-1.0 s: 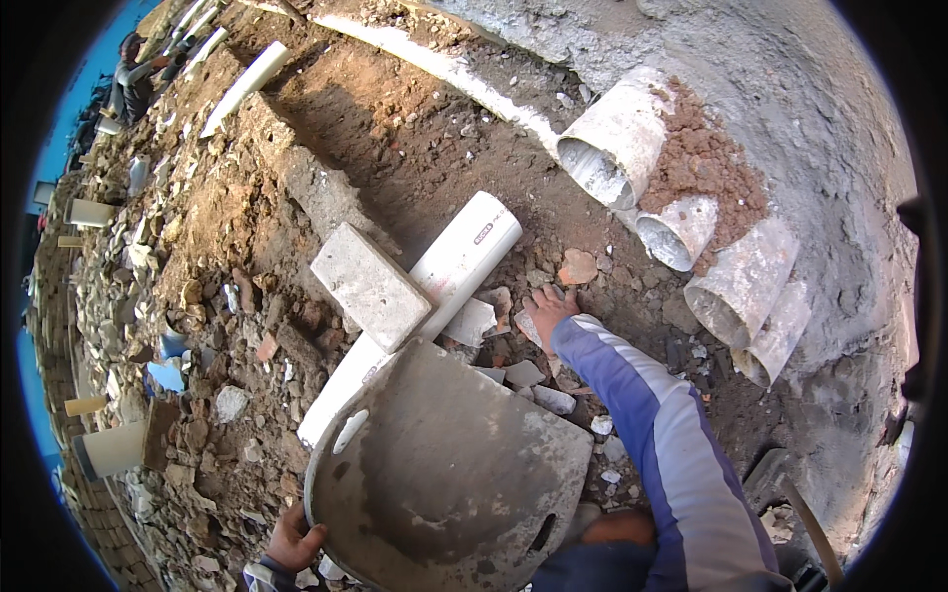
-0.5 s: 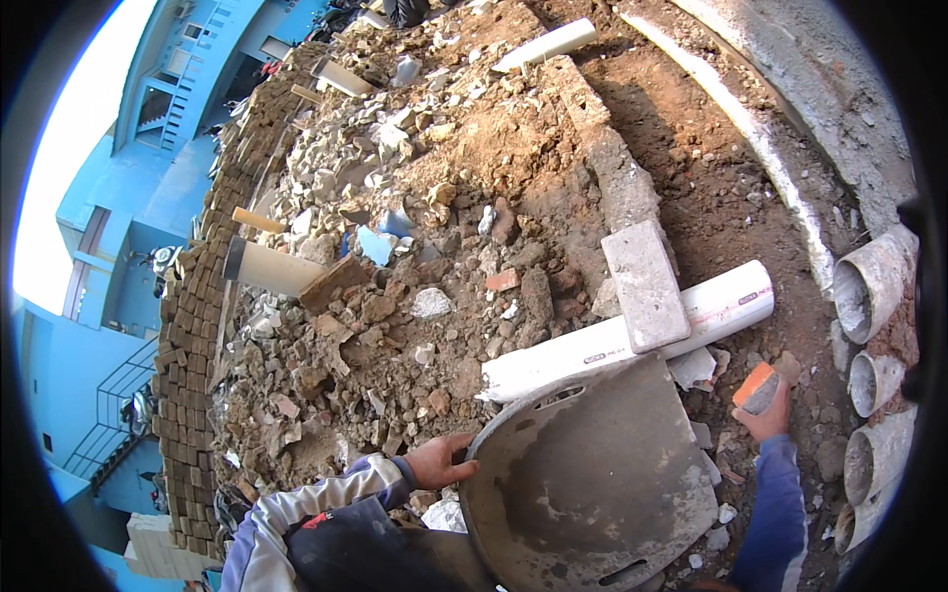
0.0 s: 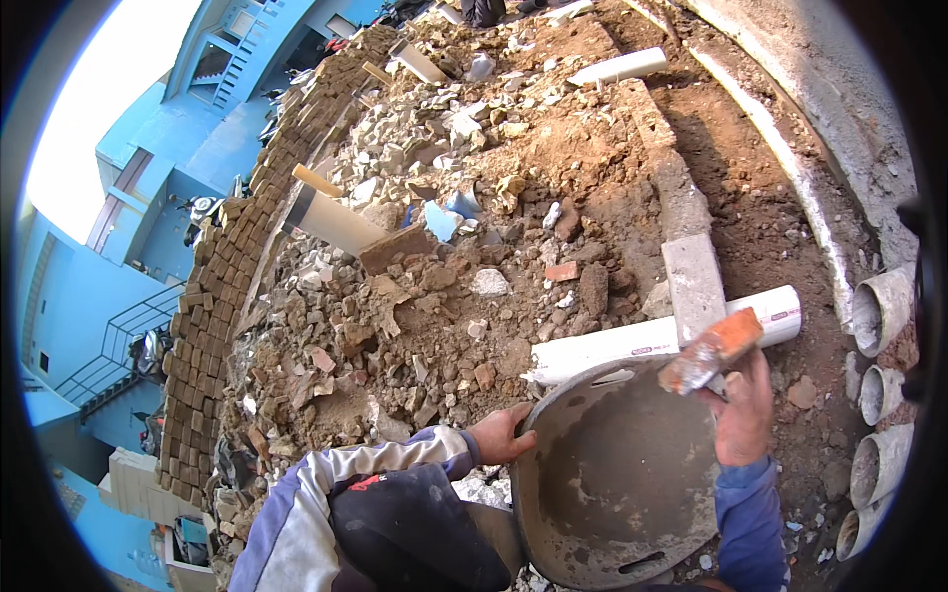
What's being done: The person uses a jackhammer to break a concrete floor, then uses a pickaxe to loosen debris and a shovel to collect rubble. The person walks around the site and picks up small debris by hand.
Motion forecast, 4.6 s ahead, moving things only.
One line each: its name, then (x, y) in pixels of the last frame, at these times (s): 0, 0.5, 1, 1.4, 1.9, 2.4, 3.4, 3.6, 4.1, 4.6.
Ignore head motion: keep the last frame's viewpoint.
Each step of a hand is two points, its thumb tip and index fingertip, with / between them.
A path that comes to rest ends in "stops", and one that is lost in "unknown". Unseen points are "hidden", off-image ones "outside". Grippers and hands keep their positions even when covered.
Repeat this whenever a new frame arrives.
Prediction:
gray plastic rubble scoop: (618, 474) (657, 491) (680, 496) (680, 496) (680, 496) (680, 496) (680, 496) (680, 496) (672, 485) (646, 421)
left hand: (534, 437)/(536, 415) (518, 411)/(538, 396) (528, 343)/(548, 327) (587, 412)/(617, 381) (544, 400)/(560, 371) (583, 371)/(597, 346) (614, 389)/(622, 367) (602, 391)/(617, 370) (608, 403)/(623, 382) (571, 320)/(576, 307)
right hand: (738, 404)/(744, 356) (750, 523)/(759, 517) (780, 551)/(773, 581) (784, 577)/outside (791, 572)/(771, 589) (755, 571)/(756, 580) outside outside outside unknown

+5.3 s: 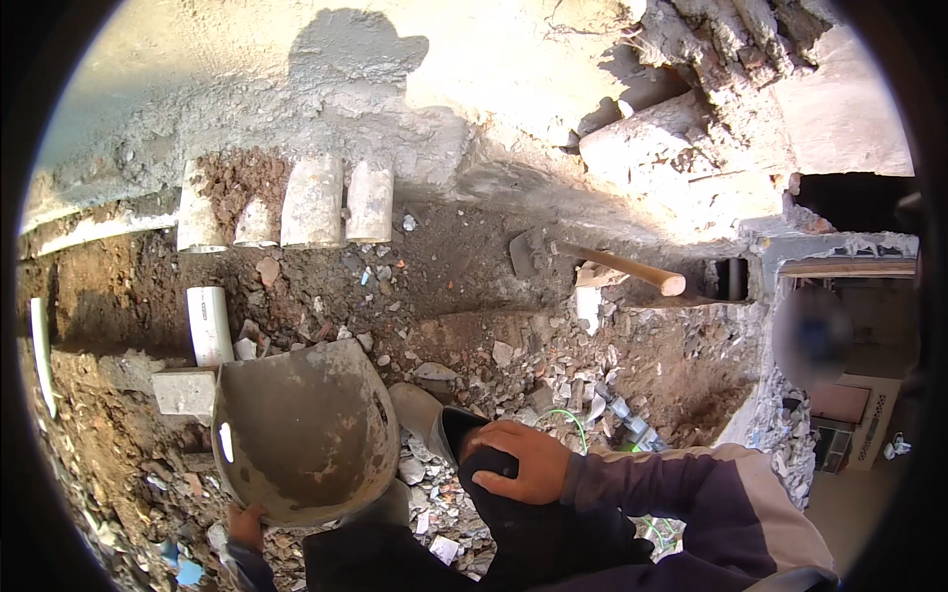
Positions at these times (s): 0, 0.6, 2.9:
gray plastic rubble scoop: (305, 432) (290, 586) (589, 479)
left hand: (259, 508)/(255, 494) outside unknown
right hand: (482, 478)/(478, 445) (526, 530)/(535, 493) (612, 558)/(627, 529)

